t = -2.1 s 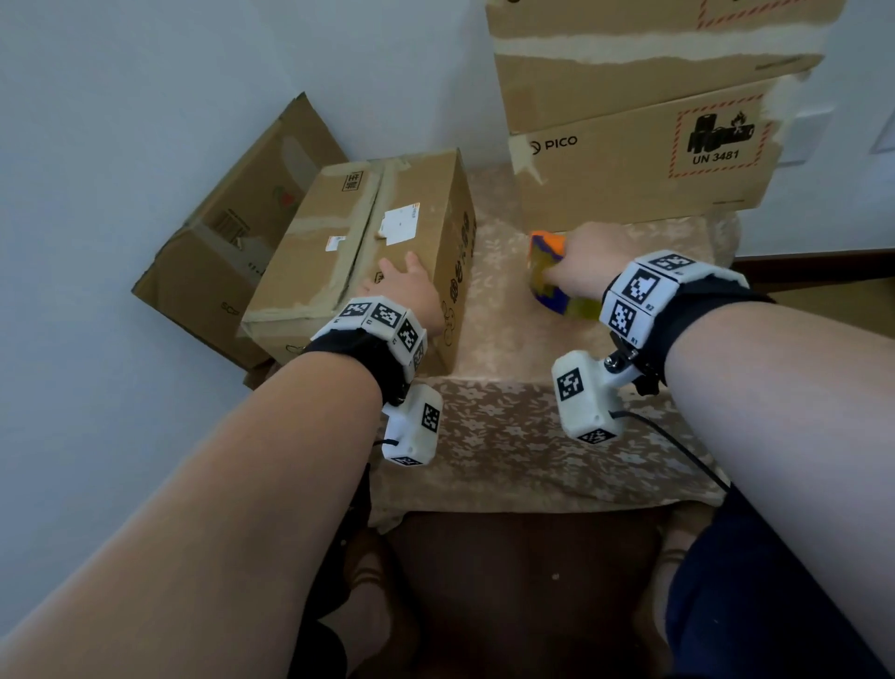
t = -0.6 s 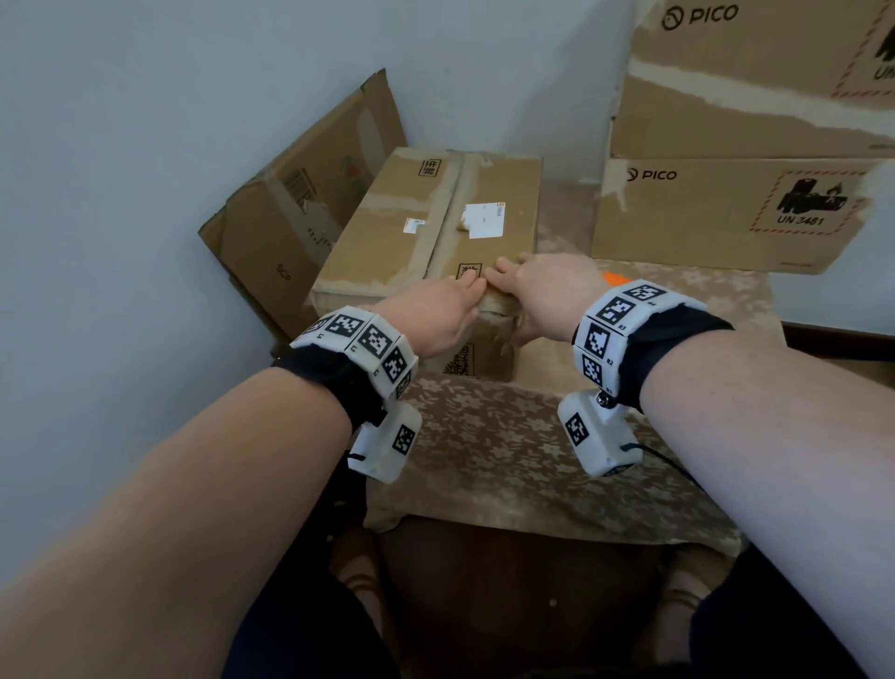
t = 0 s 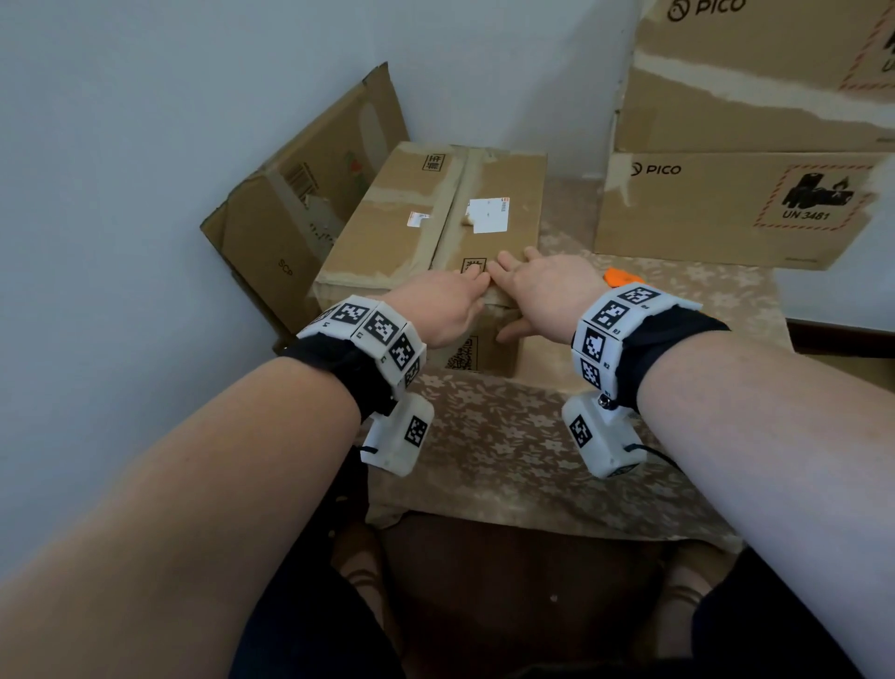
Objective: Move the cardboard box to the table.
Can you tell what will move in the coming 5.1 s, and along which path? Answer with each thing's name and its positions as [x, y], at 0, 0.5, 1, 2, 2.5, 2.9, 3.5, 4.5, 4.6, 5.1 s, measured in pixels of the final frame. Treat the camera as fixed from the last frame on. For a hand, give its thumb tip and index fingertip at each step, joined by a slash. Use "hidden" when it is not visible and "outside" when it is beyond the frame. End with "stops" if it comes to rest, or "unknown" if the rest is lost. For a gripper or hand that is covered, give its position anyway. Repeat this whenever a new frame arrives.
brown cardboard box with white labels: [436, 241] [468, 244] [478, 248] [462, 249] stops
left hand: [483, 298]/[483, 278] [531, 295]/[525, 295] [487, 309]/[512, 262] [355, 312]/[391, 286] [372, 340]/[404, 274] [391, 338]/[408, 271] [387, 318]/[407, 269] [376, 326]/[400, 279] [374, 326]/[396, 282] [373, 326]/[391, 301]
right hand: [497, 340]/[499, 280] [566, 309]/[580, 287] [611, 278]/[603, 295] [436, 316]/[431, 299] [429, 289]/[440, 303] [420, 286]/[443, 304] [414, 288]/[439, 305] [413, 328]/[417, 310] [401, 328]/[408, 302] [371, 300]/[370, 285]

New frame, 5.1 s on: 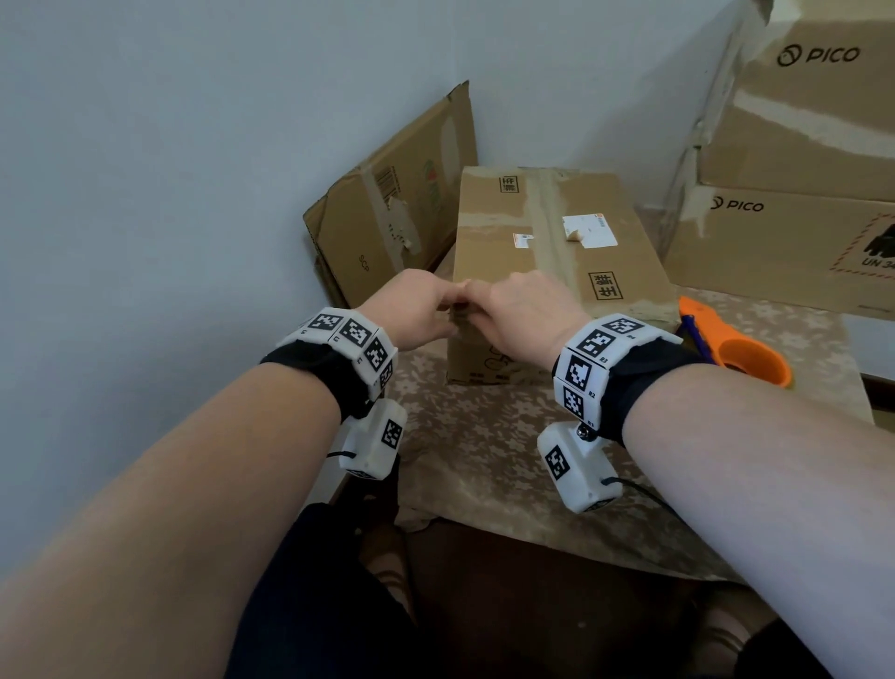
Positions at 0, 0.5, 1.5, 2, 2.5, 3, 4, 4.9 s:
left hand: [457, 326]/[475, 304] [457, 328]/[482, 295] [473, 291]/[470, 299] [561, 306]/[556, 269] [563, 317]/[558, 273] [563, 333]/[559, 273] [546, 322]/[545, 277] [496, 324]/[510, 279]
right hand: [466, 301]/[460, 287] [466, 302]/[482, 301] [508, 283]/[525, 298] [563, 298]/[558, 268] [567, 315]/[563, 274] [561, 336]/[563, 273] [554, 323]/[562, 277] [524, 322]/[564, 287]

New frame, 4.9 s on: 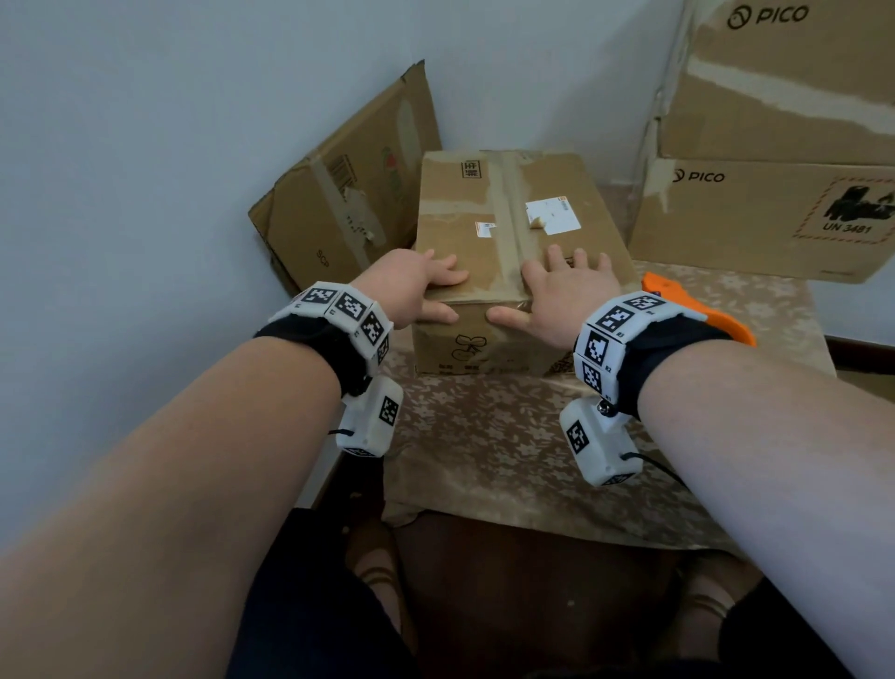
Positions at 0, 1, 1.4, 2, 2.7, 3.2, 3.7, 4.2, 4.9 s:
left hand: [457, 315]/[470, 267] [423, 333]/[467, 267] [454, 311]/[432, 267] [531, 297]/[529, 254] [558, 301]/[529, 252] [577, 287]/[534, 251] [565, 303]/[547, 252] [548, 305]/[540, 253] [428, 289]/[432, 252]
right hand: [487, 310]/[527, 272] [501, 305]/[522, 267] [526, 293]/[535, 261] [540, 310]/[540, 263] [553, 318]/[545, 266] [563, 306]/[545, 269] [569, 307]/[547, 269] [560, 301]/[552, 260] [556, 304]/[562, 256]

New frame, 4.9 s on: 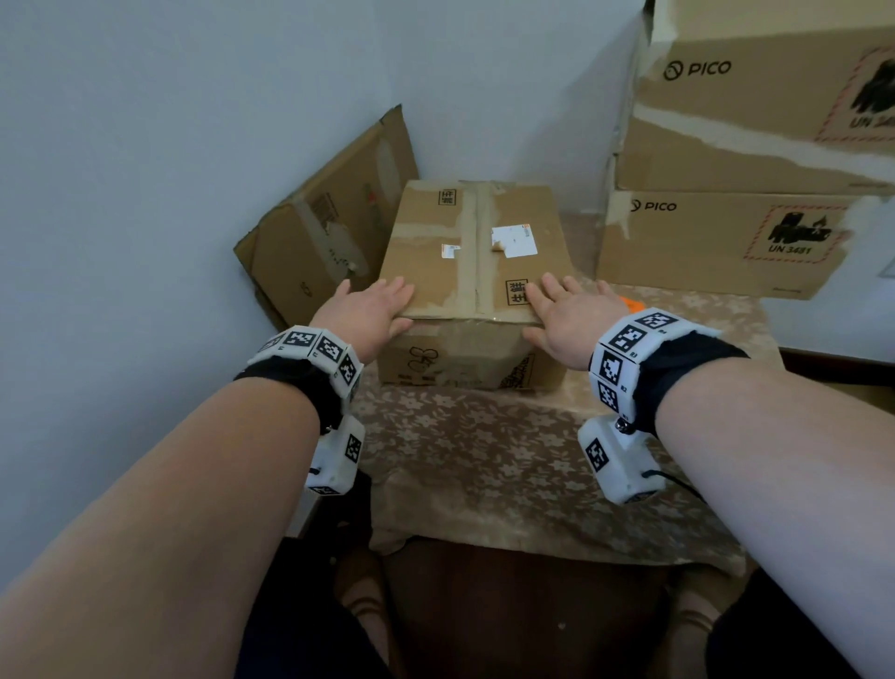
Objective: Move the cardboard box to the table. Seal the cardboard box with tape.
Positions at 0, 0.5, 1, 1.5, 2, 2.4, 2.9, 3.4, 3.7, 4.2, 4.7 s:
brown cardboard box with white labels: [475, 277] [475, 278] [466, 241] [462, 192] [449, 186] [448, 190] [457, 184] [495, 199] stops
PICO cardboard box: [766, 98] [766, 98] [766, 98] [766, 98] [766, 98] [766, 98] [766, 98] [766, 98] outside outside outside
left hand: [406, 316]/[409, 281] [374, 320]/[390, 291] [390, 277]/[374, 271] [369, 227]/[388, 222] [357, 224]/[370, 218] [359, 229]/[370, 216] [391, 215]/[389, 190] [628, 65]/[601, 56] [670, 33]/[646, 59] [677, 31]/[667, 59] [633, 22]/[640, 42]
right hand: [525, 326]/[530, 282] [535, 323]/[531, 284] [522, 287]/[519, 253] [505, 242]/[529, 232] [474, 241]/[515, 201] [475, 246]/[508, 259] [513, 219]/[537, 239] [853, 75]/[862, 89] outside outside outside

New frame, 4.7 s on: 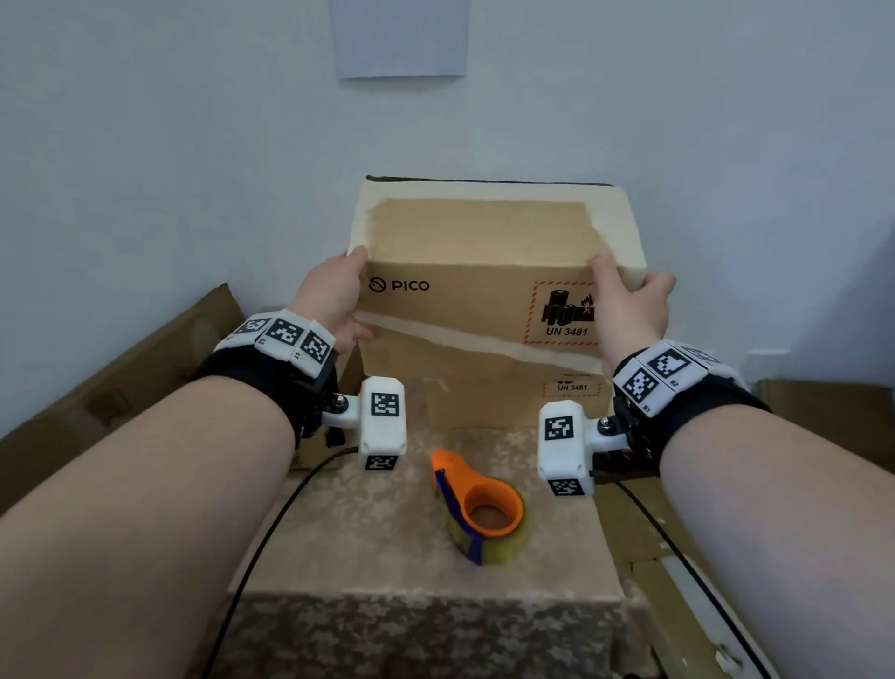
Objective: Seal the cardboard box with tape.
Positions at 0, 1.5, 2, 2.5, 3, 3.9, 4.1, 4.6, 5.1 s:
orange and blue tape dispenser: [480, 508] [480, 508] [482, 502] [509, 526] [555, 469] [668, 393] [663, 386] [489, 360] [448, 377]
PICO cardboard box: [489, 291] [318, 495] [325, 499] [341, 496] [408, 500] [443, 495] [446, 504] [446, 508] [439, 511]
left hand: [365, 258]/[378, 268] [156, 512]/[136, 529] [190, 519]/[148, 551] [212, 520]/[168, 547] [291, 527]/[241, 529] [353, 506]/[295, 410] [369, 480]/[322, 395] [356, 579]/[370, 434] [354, 573]/[364, 436]
right hand: [599, 253]/[625, 279] [440, 532]/[444, 503] [469, 541]/[460, 536] [503, 534]/[501, 537] [580, 470]/[562, 441] [596, 394]/[579, 347] [588, 384]/[567, 338] [510, 367]/[485, 348] [486, 350]/[472, 343]

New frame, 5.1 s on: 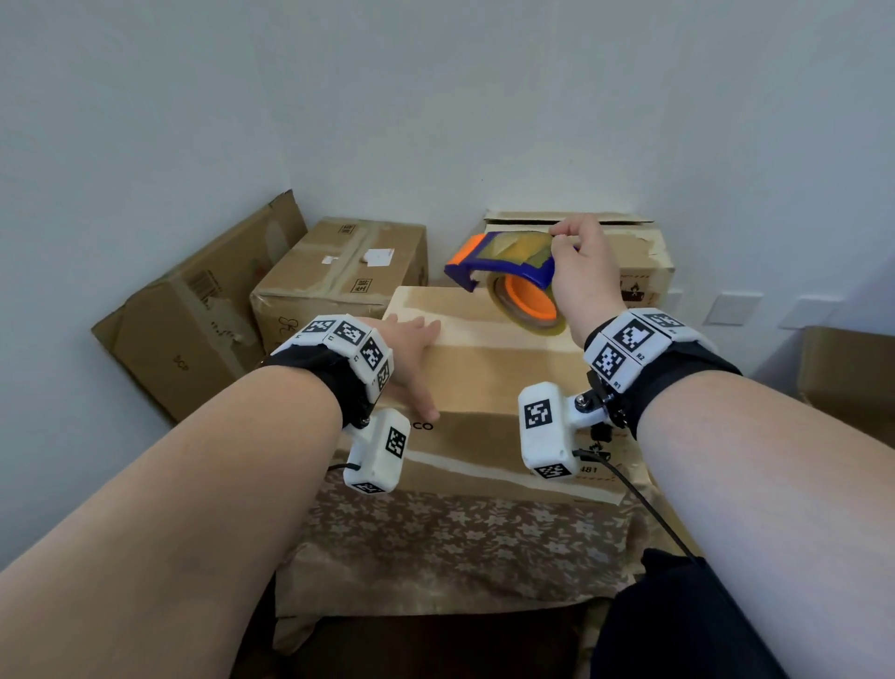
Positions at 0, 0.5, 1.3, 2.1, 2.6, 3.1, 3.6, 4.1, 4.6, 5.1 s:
orange and blue tape dispenser: [512, 277] [481, 301] [494, 301] [475, 299] [444, 304] [436, 311] [429, 316] [395, 328] [404, 329] [409, 329]
PICO cardboard box: [492, 395] [482, 399] [489, 406] [489, 406] [489, 406] [489, 406] [489, 406] [489, 406] [483, 410] [484, 411]
left hand: [431, 419]/[435, 320] [435, 411]/[422, 335] [427, 300]/[439, 313] [399, 306]/[396, 309] [352, 316]/[357, 320] [350, 325]/[358, 332] [335, 313]/[343, 325] [332, 311]/[371, 349] [343, 302]/[380, 348] [338, 286]/[408, 319]
right hand: [563, 239]/[550, 232] [478, 253]/[496, 272] [504, 266]/[507, 273] [477, 263]/[484, 285] [432, 264]/[456, 290] [421, 270]/[447, 288] [435, 275]/[435, 286] [369, 311]/[415, 313] [375, 311]/[417, 317] [378, 311]/[421, 317]

